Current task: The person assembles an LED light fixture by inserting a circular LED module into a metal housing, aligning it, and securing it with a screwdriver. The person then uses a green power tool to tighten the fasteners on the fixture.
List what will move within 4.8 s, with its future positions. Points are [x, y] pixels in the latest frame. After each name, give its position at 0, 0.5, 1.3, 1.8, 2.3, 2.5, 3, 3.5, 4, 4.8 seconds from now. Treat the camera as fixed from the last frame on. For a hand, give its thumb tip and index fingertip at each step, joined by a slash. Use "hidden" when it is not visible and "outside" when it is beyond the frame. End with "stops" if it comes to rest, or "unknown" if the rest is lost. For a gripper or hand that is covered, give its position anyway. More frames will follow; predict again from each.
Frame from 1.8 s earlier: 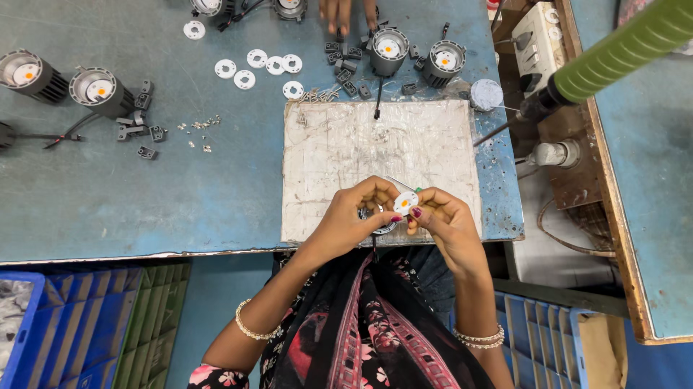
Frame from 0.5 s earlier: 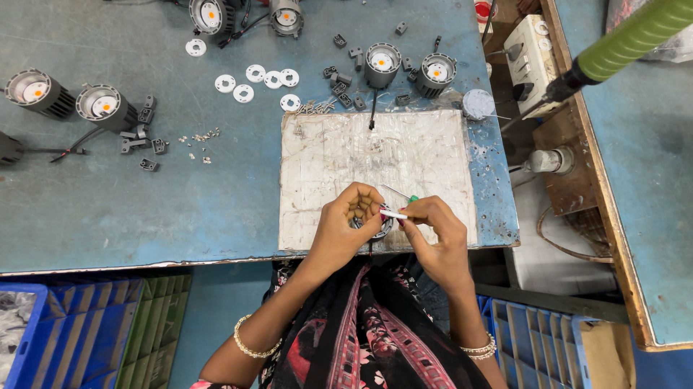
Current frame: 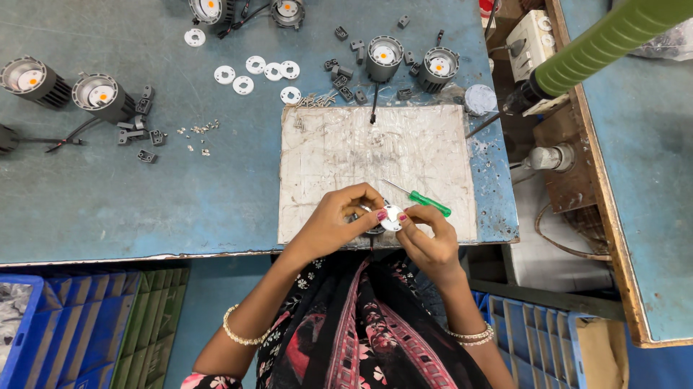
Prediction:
round white LED module: [392, 218] [391, 217] [385, 208] [382, 204] [389, 205] [391, 203] [389, 201] [393, 203] [389, 201] [389, 198]
left hand: [382, 218]/[382, 212] [381, 221]/[378, 213] [376, 209]/[368, 191] [373, 202]/[354, 192] [382, 205]/[362, 196] [381, 209]/[376, 183] [377, 205]/[379, 196] [381, 207]/[384, 202] [377, 201]/[380, 196] [379, 199]/[380, 194]
right hand: [397, 226]/[401, 216] [398, 225]/[401, 214] [397, 223]/[402, 208] [395, 215]/[399, 209] [396, 209]/[393, 201] [400, 207]/[396, 200] [398, 202]/[394, 196] [402, 205]/[397, 198] [512, 119]/[519, 115] [515, 108]/[515, 101]

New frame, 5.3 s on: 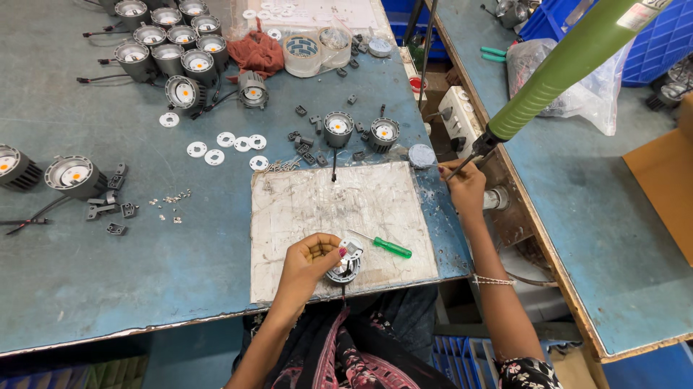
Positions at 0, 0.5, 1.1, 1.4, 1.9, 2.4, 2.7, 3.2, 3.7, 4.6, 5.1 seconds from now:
thin paste applicator stick: [440, 165] [439, 165] [462, 176] [456, 224] [362, 261] [355, 260] [355, 260] [366, 257] [368, 249] [439, 165] [430, 167]
right hand: [441, 169]/[441, 166] [451, 168]/[446, 164] [473, 181]/[467, 180] [477, 232]/[471, 229] [370, 269]/[371, 264] [367, 270]/[364, 263] [374, 274]/[366, 266] [384, 267]/[381, 263] [384, 252]/[380, 244] [461, 172]/[461, 166] [479, 185]/[479, 177]

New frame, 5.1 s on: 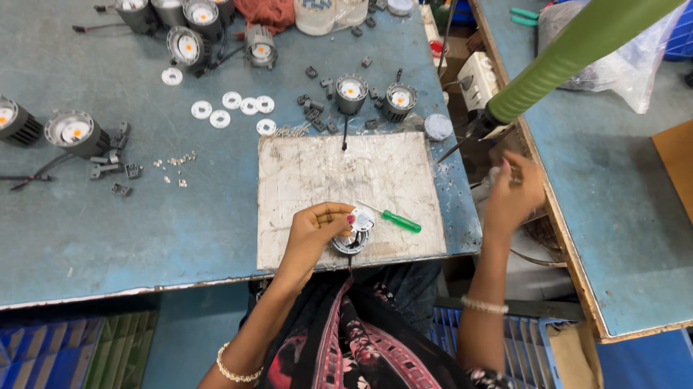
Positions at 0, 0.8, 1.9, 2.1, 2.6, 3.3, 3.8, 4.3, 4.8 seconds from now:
round white LED module: [362, 218] [364, 225] [362, 232] [360, 232] [358, 232] [359, 235] [359, 235] [359, 236] [365, 230]
left hand: [347, 220]/[354, 212] [350, 231]/[352, 216] [351, 238]/[348, 216] [348, 237]/[346, 218] [351, 236]/[342, 220] [355, 240]/[342, 225] [352, 241]/[344, 224] [354, 240]/[344, 224] [349, 245]/[352, 231]
right hand: [504, 160]/[506, 152] [378, 227]/[371, 219] [374, 232]/[370, 227] [372, 233]/[368, 227] [373, 233]/[366, 228] [367, 235]/[368, 231] [366, 235]/[368, 232] [366, 235]/[368, 232] [377, 227]/[372, 227]

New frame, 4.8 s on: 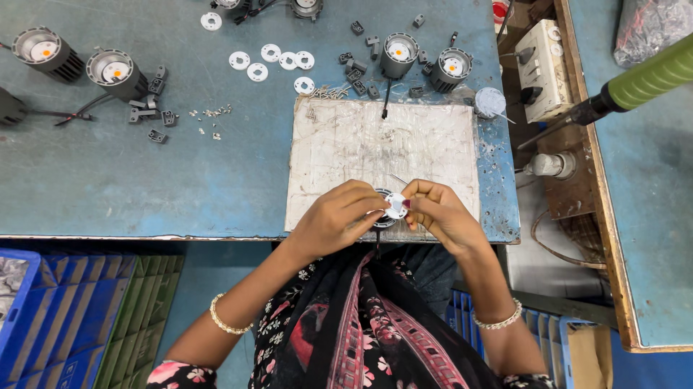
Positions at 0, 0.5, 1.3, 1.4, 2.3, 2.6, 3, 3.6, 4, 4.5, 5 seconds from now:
round white LED module: [396, 205] [394, 205] [392, 204] [392, 204] [386, 195] [383, 192] [384, 196] [382, 198] [381, 202] stops
left hand: [379, 219]/[384, 205] [384, 220]/[385, 205] [384, 220]/[381, 209] [383, 219]/[381, 207] [376, 205]/[372, 197] [373, 202]/[369, 194] [375, 205]/[371, 199] [373, 206]/[367, 199] [373, 209]/[366, 203] stops
right hand: [409, 203]/[403, 202] [407, 198]/[401, 199] [409, 196]/[400, 193] [408, 196]/[401, 191] [399, 202]/[398, 190] [397, 201]/[394, 189] [397, 199]/[395, 193] [391, 205]/[393, 197] [393, 206]/[391, 201] stops

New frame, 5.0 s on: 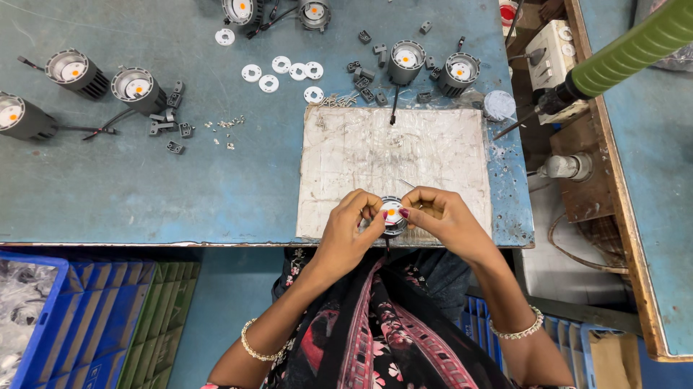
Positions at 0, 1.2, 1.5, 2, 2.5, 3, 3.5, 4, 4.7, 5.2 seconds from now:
round white LED module: [391, 213] [387, 214] [391, 218] [392, 216] [392, 211] [391, 213] [394, 214] [396, 213] [391, 217] [379, 224]
left hand: [384, 216]/[378, 213] [380, 218]/[375, 212] [382, 221]/[376, 216] [384, 218]/[379, 215] [384, 218]/[379, 219] [386, 222]/[382, 224] [390, 226]/[385, 226] [385, 226]/[380, 222] [375, 231]/[374, 224] [359, 231]/[357, 222]
right hand: [404, 214]/[399, 213] [402, 217]/[400, 210] [402, 221]/[401, 219] [404, 219]/[401, 217] [402, 216]/[401, 214] [402, 217]/[399, 213] [402, 220]/[402, 216] [405, 219]/[400, 215] [407, 221]/[400, 222] [404, 231]/[400, 224]

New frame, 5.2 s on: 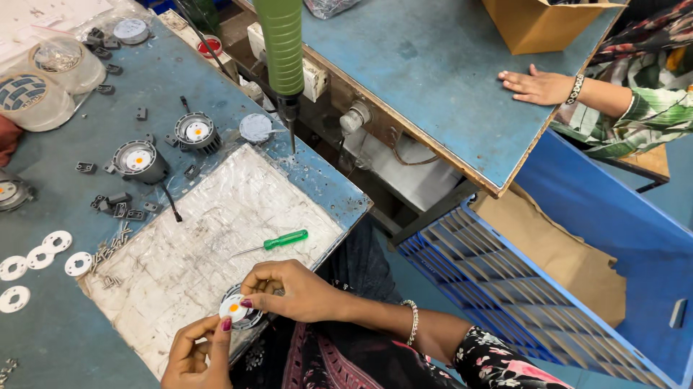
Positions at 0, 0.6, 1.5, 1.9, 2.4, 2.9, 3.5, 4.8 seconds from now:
left hand: [228, 324]/[221, 319] [230, 331]/[221, 324] [228, 310]/[225, 312] [224, 311]/[225, 309] [227, 313]/[230, 310] [228, 314]/[231, 312] [233, 317]/[232, 315] [227, 321]/[229, 320]
right hand: [248, 304]/[245, 297] [252, 306]/[248, 299] [258, 293]/[251, 288] stops

